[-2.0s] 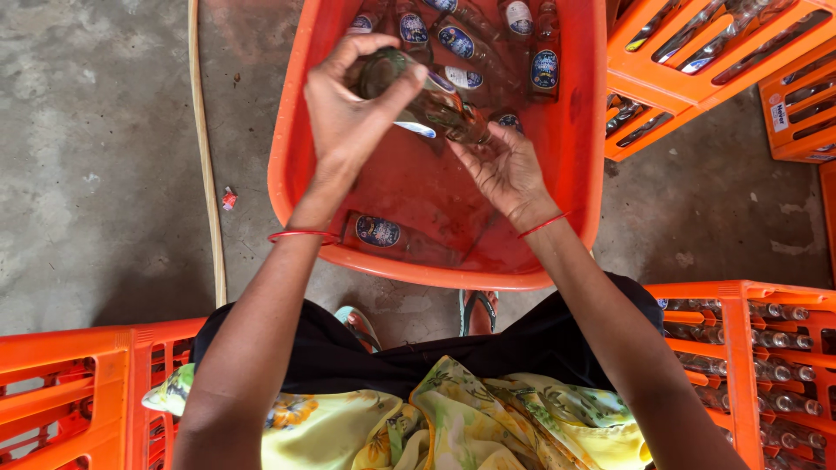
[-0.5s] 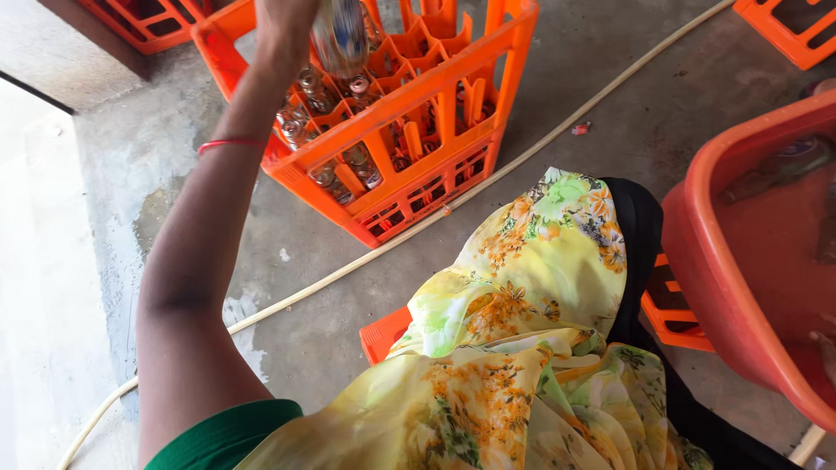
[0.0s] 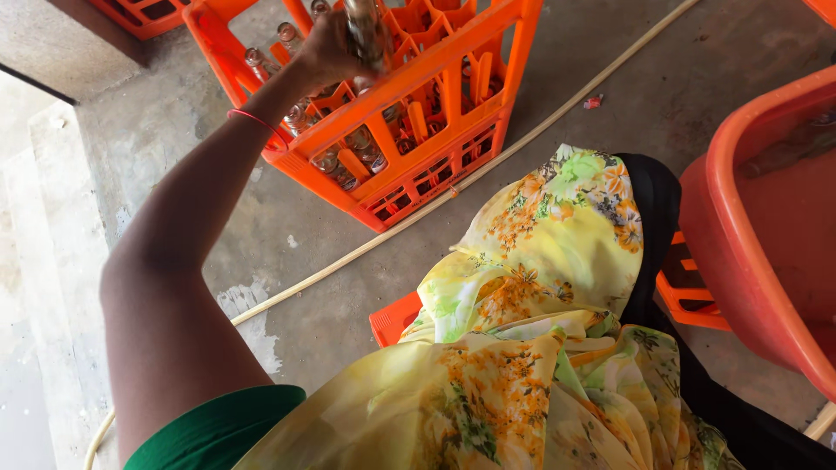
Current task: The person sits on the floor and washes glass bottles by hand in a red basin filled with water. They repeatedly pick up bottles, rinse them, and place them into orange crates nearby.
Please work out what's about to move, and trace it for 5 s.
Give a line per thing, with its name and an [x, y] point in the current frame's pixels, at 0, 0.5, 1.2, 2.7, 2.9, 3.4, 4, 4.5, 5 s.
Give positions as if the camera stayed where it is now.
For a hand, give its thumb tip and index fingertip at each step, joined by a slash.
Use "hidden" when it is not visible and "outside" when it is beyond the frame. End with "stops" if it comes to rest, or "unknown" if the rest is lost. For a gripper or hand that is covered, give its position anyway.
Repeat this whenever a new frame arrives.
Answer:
glass bottle with blue label: [368, 35] [357, 53] hidden hidden hidden hidden hidden hidden hidden
glass bottle with blue label: hidden hidden hidden outside outside outside outside [825, 275] outside
left hand: [382, 83]/[377, 29] [371, 94]/[370, 47] [371, 89]/[389, 72] outside outside outside outside [741, 261]/[747, 257] outside

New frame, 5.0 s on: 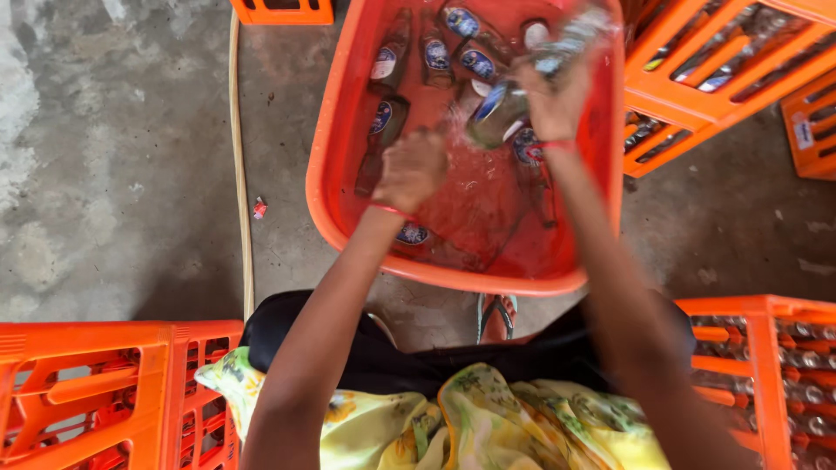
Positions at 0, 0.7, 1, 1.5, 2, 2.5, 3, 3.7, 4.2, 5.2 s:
glass bottle with blue label: [529, 85] [482, 131] [481, 140] [485, 149] [488, 164] [486, 155] [501, 141] [485, 120] [470, 100] [477, 116]
left hand: [442, 163]/[440, 139] [451, 93]/[446, 108] [442, 105]/[437, 113] [426, 130]/[431, 138] [429, 127]/[434, 126] [434, 110]/[436, 128] [470, 141]/[467, 125] [458, 103]/[443, 89] [454, 89]/[422, 63] [412, 87]/[425, 110]
right hand: [518, 67]/[546, 37] [562, 119]/[563, 120] [566, 123]/[553, 129] [566, 115]/[548, 133] [578, 129]/[559, 140] [574, 121]/[569, 133] [578, 117]/[568, 128] [582, 104]/[561, 104] [572, 123]/[551, 100] [560, 107]/[559, 92]

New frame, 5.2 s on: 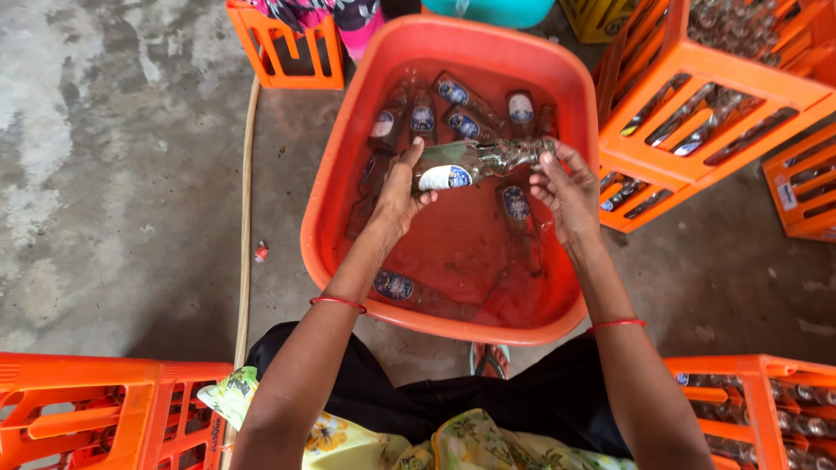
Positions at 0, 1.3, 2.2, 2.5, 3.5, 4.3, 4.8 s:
glass bottle with blue label: [473, 162] [456, 161] [466, 178] [456, 180] [442, 165] [436, 165] [435, 162]
left hand: [415, 135]/[426, 156] [409, 135]/[417, 148] [416, 158]/[427, 173] [411, 145]/[402, 156] [407, 131]/[389, 139] [409, 132]/[388, 134] [407, 130]/[384, 131]
right hand: [547, 155]/[546, 143] [531, 161]/[515, 157] [538, 149]/[528, 165] [521, 175]/[510, 177] [514, 178]/[508, 174] [508, 181]/[503, 177] [509, 181]/[500, 178]

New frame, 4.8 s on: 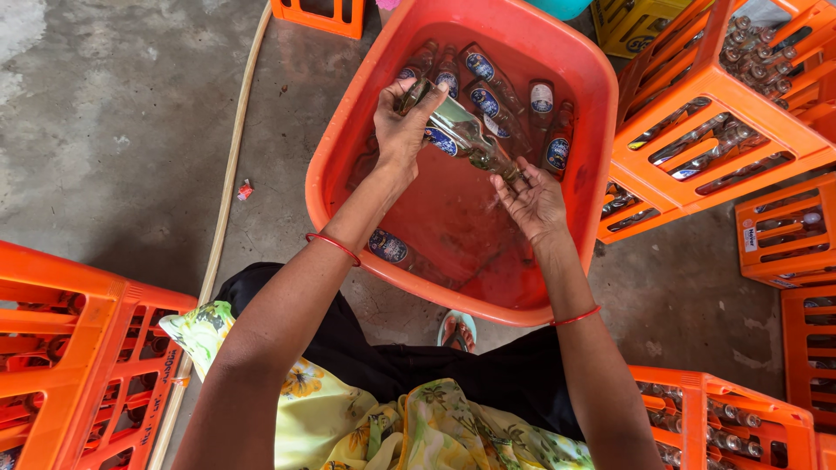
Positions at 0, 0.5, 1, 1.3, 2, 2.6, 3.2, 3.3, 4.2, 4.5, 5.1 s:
glass bottle with blue label: [460, 129] [452, 123] [449, 114] [444, 106] [437, 105] [440, 110] [441, 201] [446, 206] [449, 206] [479, 176] [521, 122]
left hand: [443, 88]/[415, 84] [448, 89]/[423, 68] [439, 77]/[415, 49] [407, 63]/[396, 55] [409, 60]/[396, 48] [432, 74]/[408, 47] [426, 223]/[412, 190] [413, 238]/[407, 198] [410, 238]/[410, 199] [446, 210]/[445, 166] [487, 161]/[495, 102]
right hand: [529, 165]/[518, 161] [518, 172]/[513, 166] [510, 168]/[500, 166] [524, 163]/[515, 155] [508, 166]/[506, 157] [503, 166]/[496, 161] [487, 205]/[494, 196] [481, 207]/[492, 192] [472, 198]/[498, 186] [511, 156]/[526, 142] [608, 126]/[616, 115]

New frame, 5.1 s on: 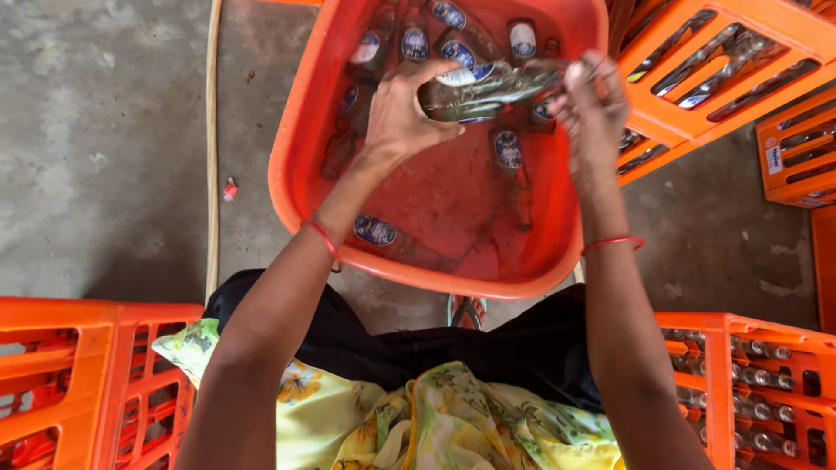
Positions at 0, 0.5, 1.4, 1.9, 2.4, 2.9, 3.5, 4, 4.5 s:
glass bottle with blue label: [486, 90] [458, 87] [436, 79] [453, 91] [504, 167] [495, 174] [480, 160] [239, 64] outside
left hand: [456, 136]/[453, 72] [433, 84]/[392, 45] [427, 63]/[396, 15] [474, 122]/[467, 42] [508, 194]/[531, 123] [464, 107]/[454, 145] [472, 107]/[451, 118] [74, 75]/[107, 68] outside
right hand: [579, 80]/[587, 68] [535, 97]/[532, 98] [508, 115]/[497, 120] [487, 128]/[478, 130] [498, 129]/[480, 122] [473, 136]/[458, 135] [478, 165]/[502, 79] [469, 193]/[467, 175] [482, 216]/[471, 182]

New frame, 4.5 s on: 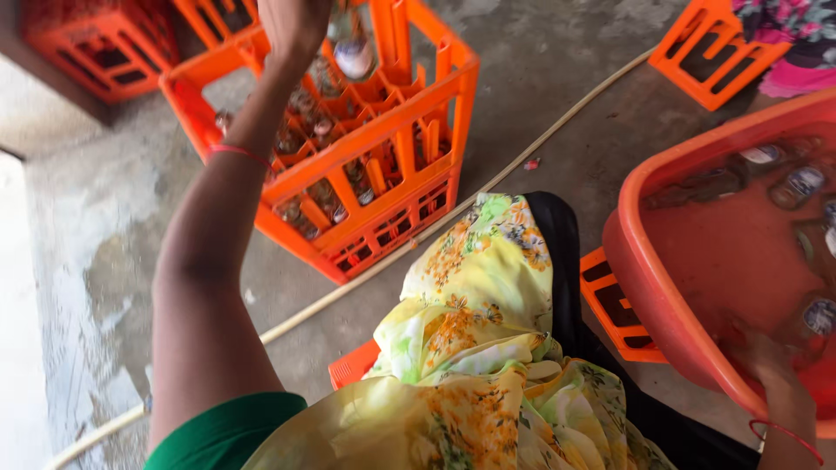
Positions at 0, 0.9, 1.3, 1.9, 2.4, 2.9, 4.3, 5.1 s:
glass bottle with blue label: [810, 326] [810, 326] [810, 326] [810, 326] [810, 326] [810, 326] outside outside
left hand: outside [345, 97]/[330, 91] [532, 49]/[564, 61] outside outside outside [814, 316]/[820, 301] outside
right hand: [706, 331]/[722, 299] [723, 346]/[713, 312] [746, 325]/[742, 305] outside outside [751, 298]/[706, 274] outside outside

